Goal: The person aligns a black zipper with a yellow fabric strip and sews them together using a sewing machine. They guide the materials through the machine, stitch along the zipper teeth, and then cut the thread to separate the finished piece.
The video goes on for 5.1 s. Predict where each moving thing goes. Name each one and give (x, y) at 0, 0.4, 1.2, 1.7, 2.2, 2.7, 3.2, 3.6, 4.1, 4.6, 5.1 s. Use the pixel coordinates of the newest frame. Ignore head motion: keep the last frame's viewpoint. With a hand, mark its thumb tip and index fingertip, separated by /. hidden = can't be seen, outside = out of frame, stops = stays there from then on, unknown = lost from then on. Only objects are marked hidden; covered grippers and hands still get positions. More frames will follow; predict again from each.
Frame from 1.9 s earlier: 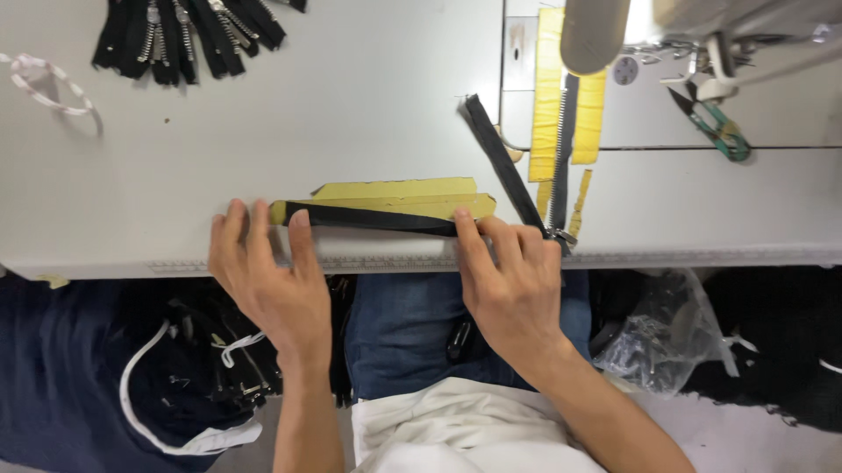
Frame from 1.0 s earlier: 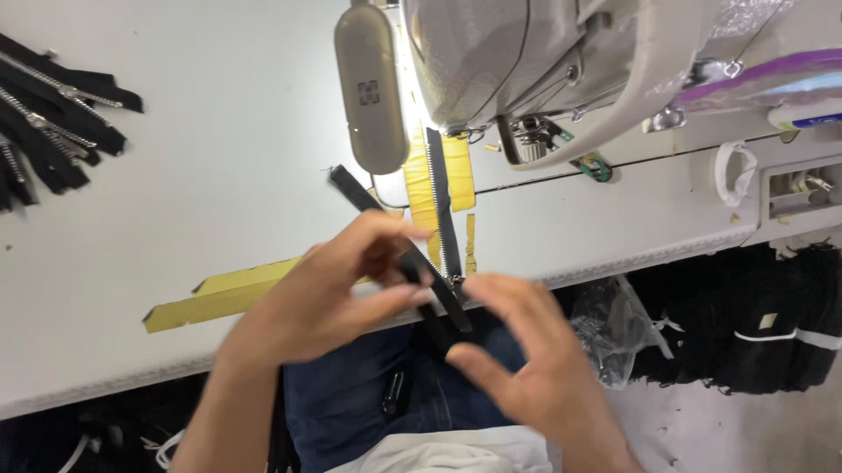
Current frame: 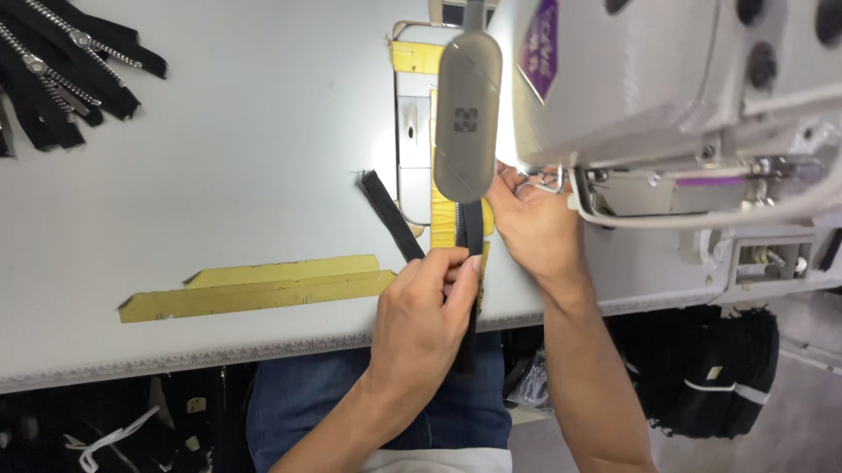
black fabric strip: (474, 250) (470, 268) (472, 270) (468, 272) (469, 273) (465, 279) (464, 242) (482, 261) (479, 259) (485, 257) (475, 263)
black metal-toothed zipper: (441, 250) (441, 250) (450, 278) (447, 280) (447, 271) (441, 275) (447, 268) (452, 271) (447, 270) (448, 263) (438, 259)
left hand: (475, 267)/(469, 267) (466, 248)/(462, 272) (449, 216)/(454, 208) (462, 210)/(461, 194) (460, 200)/(453, 191) (458, 194)/(452, 181) (445, 227)/(452, 201) (440, 328)/(452, 306) (482, 310)/(476, 296) (477, 307)/(476, 302) (470, 304)/(466, 268)
right hand: (481, 156)/(519, 214) (484, 197)/(516, 219) (492, 185)/(480, 176) (475, 214)/(471, 169) (471, 209)/(466, 158) (472, 210)/(468, 163) (466, 277)/(484, 231) (484, 337)/(505, 313) (488, 388)/(499, 380) (500, 306)/(475, 242) (476, 269)/(474, 246)

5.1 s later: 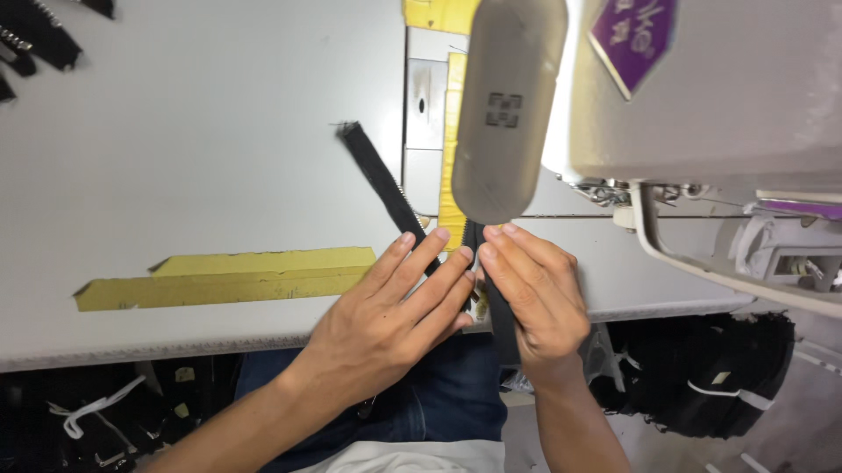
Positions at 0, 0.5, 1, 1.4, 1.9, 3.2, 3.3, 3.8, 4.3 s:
black fabric strip: (484, 269) (487, 289) (491, 247) (495, 244) (493, 228) (488, 253) (491, 254) (490, 250) (497, 255)
black metal-toothed zipper: (441, 256) (442, 244) (462, 276) (467, 276) (465, 266) (466, 256) (467, 255) (467, 257) (472, 260)
left hand: (474, 317)/(473, 272) (483, 313)/(477, 289) (472, 198)/(501, 155) (462, 209)/(500, 181) (467, 211)/(491, 176) (488, 198)/(496, 170) (483, 195)/(493, 163) (474, 208)/(492, 178) (474, 205)/(496, 191)
right hand: (485, 278)/(484, 250) (496, 284)/(475, 244) (511, 273)/(477, 254) (511, 271)/(484, 253) (509, 254)/(482, 236) (505, 245)/(479, 229) (514, 243)/(486, 223) (514, 254)/(485, 227) (515, 248)/(491, 234)

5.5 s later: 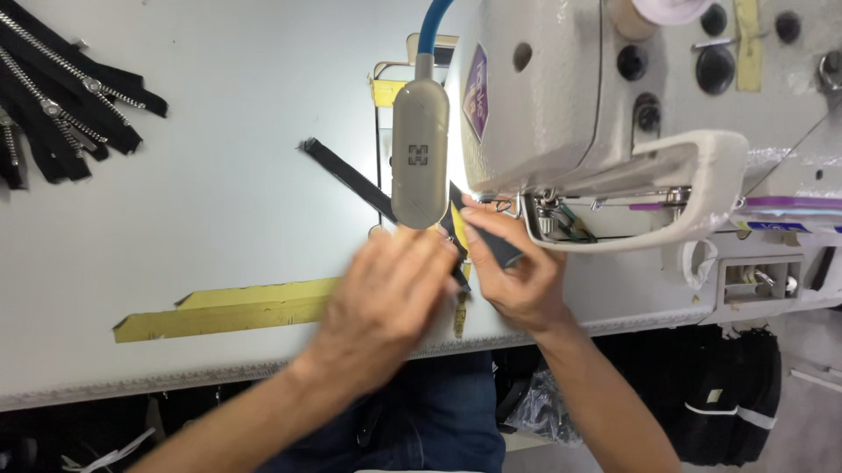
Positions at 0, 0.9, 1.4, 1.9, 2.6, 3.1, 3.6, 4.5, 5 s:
black fabric strip: (484, 234) (462, 258) (452, 270) (450, 251) (448, 249) (449, 247) (446, 230) hidden hidden
black metal-toothed zipper: (428, 230) (394, 174) (393, 176) (396, 180) (390, 167) (386, 142) (387, 131) (376, 106) (355, 80)
left hand: (453, 280)/(451, 246) (438, 274)/(434, 278) (444, 271)/(450, 250) (410, 233)/(430, 238) (425, 247)/(433, 236) (420, 229)/(425, 222) (406, 212)/(414, 191) (427, 229)/(447, 192) (431, 204)/(440, 192)
right hand: (468, 233)/(468, 215) (475, 251)/(456, 249) (489, 265)/(452, 249) (477, 260)/(453, 254) (461, 258)/(446, 252) (466, 243)/(448, 238) (469, 217)/(447, 209) (474, 199)/(475, 191) (498, 191)/(488, 191)

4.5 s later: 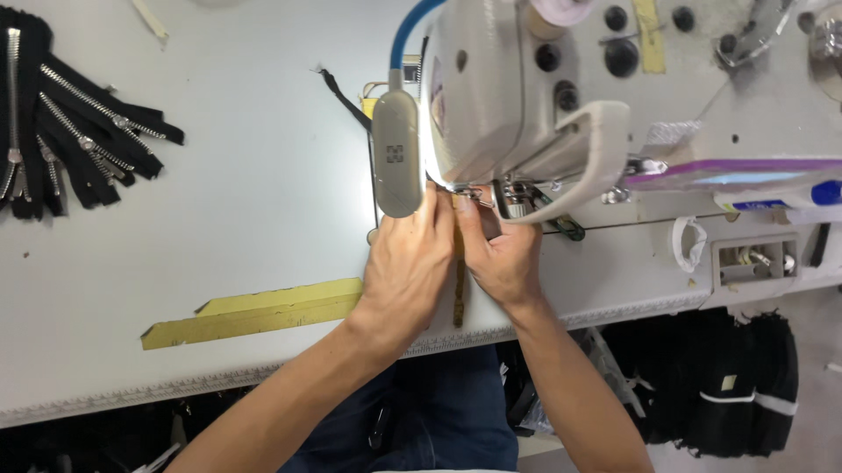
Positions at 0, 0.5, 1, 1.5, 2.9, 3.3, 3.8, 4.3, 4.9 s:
black fabric strip: hidden hidden hidden hidden (438, 224) (436, 204) hidden hidden hidden
black metal-toothed zipper: (366, 121) (346, 100) (347, 83) (401, 164) hidden hidden (426, 221) (430, 223) (400, 111)
left hand: (422, 230)/(438, 194) (424, 206)/(431, 194) (411, 217)/(422, 211) (421, 194)/(408, 199) unknown
right hand: (460, 196)/(460, 189) (483, 188)/(474, 189) (475, 192)/(474, 194) (484, 203)/(478, 207) (443, 226)/(438, 217) (452, 225)/(442, 215) (469, 237)/(460, 233) (461, 220)/(472, 206) (471, 231)/(454, 235)

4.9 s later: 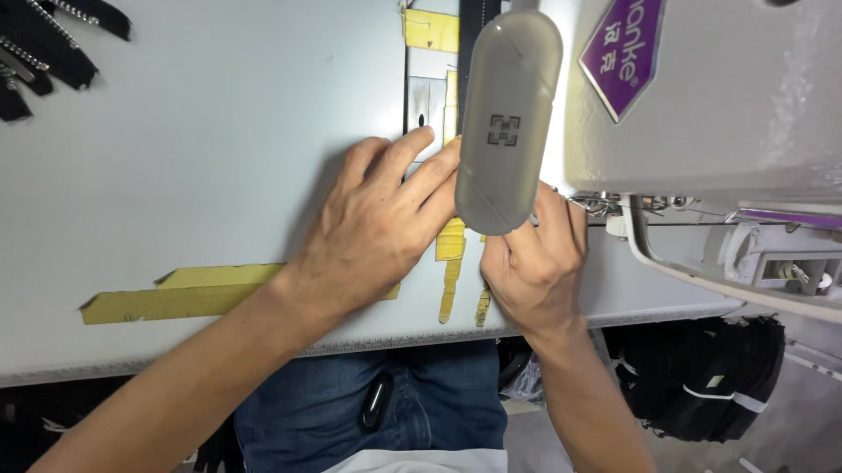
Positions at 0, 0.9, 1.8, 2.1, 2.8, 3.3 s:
black metal-toothed zipper: (474, 33) outside (472, 0) outside outside (308, 174)
green thread snips: (631, 216) (631, 216) (631, 216) (631, 216) (631, 216) (610, 227)
left hand: (427, 183)/(454, 176) (416, 184)/(433, 211) (442, 177)/(465, 167) (451, 173)/(478, 135) (448, 40)/outside (248, 215)/(268, 191)
right hand: (526, 216)/(504, 218) (484, 220)/(493, 176) (460, 221)/(491, 180) (467, 214)/(494, 166) (564, 262)/(598, 234) (608, 231)/(630, 213)

